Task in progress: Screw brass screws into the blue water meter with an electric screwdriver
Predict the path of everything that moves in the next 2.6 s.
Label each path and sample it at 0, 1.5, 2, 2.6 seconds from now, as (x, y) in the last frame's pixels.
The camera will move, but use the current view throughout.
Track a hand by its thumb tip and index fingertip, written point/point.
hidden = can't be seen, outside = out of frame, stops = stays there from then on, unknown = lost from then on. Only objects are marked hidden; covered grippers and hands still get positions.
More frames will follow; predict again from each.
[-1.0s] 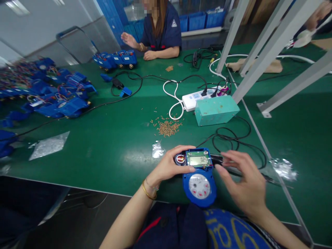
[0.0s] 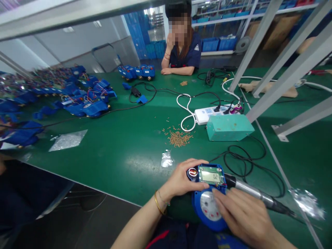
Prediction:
left hand: (212, 190)/(210, 165) (213, 192)/(204, 166) (213, 191)/(203, 167) (211, 190)/(205, 164)
right hand: (223, 201)/(217, 194) (195, 161)/(201, 166) (194, 162)/(202, 167) (197, 152)/(203, 155)

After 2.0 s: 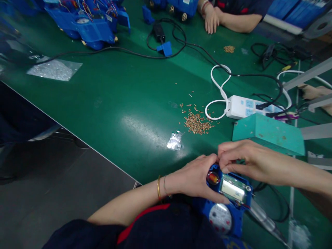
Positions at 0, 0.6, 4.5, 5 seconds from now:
black and silver electric screwdriver: (260, 215) (260, 215) hidden outside
left hand: (230, 206)/(222, 170) (229, 205)/(227, 170) (218, 199)/(213, 182) (221, 202)/(210, 183)
right hand: (220, 166)/(229, 176) (234, 159)/(234, 162) unknown

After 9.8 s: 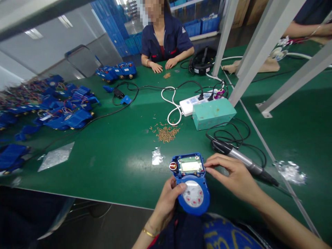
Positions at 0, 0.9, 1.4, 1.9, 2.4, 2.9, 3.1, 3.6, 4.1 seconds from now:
blue water meter with LCD: (191, 181) (195, 181) stops
left hand: (188, 184)/(189, 177) (192, 184)/(189, 176) (193, 185)/(190, 176) stops
right hand: (206, 168)/(205, 170) (210, 169)/(209, 172) (214, 177)/(209, 175) (215, 175)/(210, 174) (218, 172)/(211, 171) (215, 169)/(212, 171) (215, 169)/(213, 171) (223, 175)/(214, 171) (216, 176)/(213, 175)

